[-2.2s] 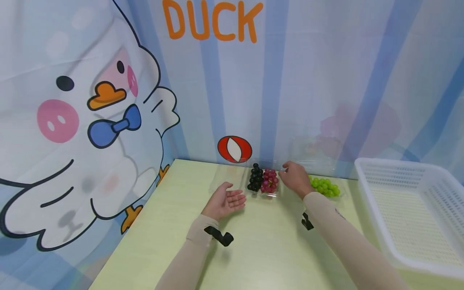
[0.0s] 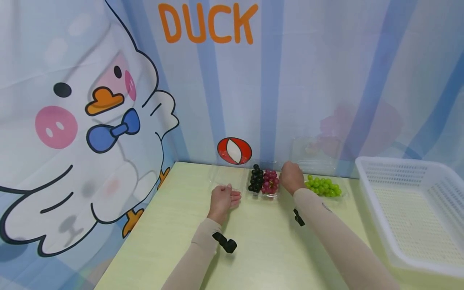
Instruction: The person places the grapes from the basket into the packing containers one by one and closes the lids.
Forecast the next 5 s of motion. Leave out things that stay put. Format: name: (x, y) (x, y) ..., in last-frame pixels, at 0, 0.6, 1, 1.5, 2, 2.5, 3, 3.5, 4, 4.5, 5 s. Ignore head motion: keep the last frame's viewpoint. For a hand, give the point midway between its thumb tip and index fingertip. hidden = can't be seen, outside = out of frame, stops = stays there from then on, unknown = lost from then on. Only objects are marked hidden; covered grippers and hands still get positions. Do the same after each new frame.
left hand: (231, 183) (232, 182) (233, 180) (233, 179) (235, 177) (237, 176) (240, 176) (243, 176) (245, 178) (247, 179) (249, 180)

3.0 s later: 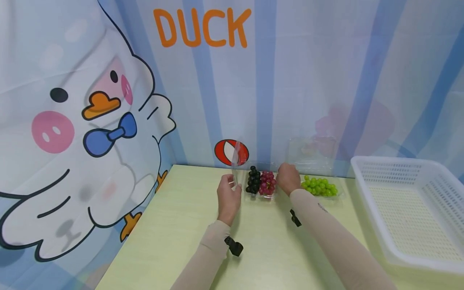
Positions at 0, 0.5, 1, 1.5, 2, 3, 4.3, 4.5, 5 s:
left hand: (237, 177) (240, 178) (243, 179) (245, 180) (247, 181) (248, 182) (249, 184) stops

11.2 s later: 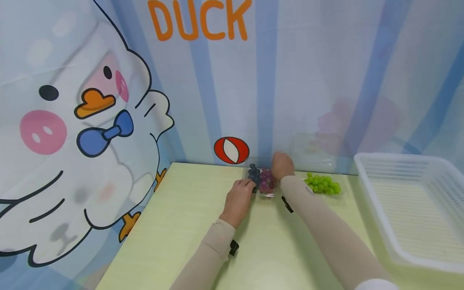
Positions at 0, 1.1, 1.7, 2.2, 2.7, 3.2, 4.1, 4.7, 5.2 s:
right hand: (271, 163) (273, 178) (274, 182) (276, 184) (272, 192) stops

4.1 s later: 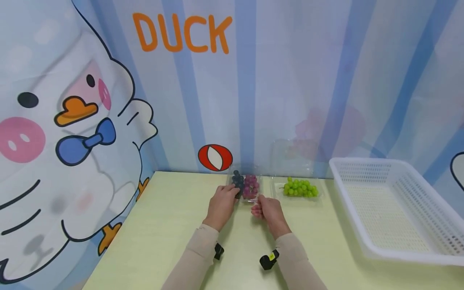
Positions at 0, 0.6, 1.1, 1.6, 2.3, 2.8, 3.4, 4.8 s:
right hand: (254, 195) (254, 196) (254, 196) (254, 196) (255, 196) (255, 196) (255, 196) (263, 201)

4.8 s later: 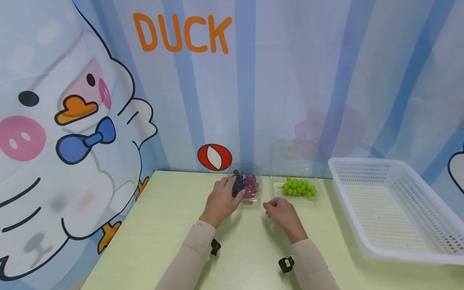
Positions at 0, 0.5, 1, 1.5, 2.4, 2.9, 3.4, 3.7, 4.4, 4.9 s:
left hand: (239, 182) (241, 177) (246, 170) (250, 166) (258, 161) (264, 158) (270, 153) stops
right hand: (262, 201) (275, 184) (287, 182) (294, 184) (302, 186) (307, 187) (314, 189) stops

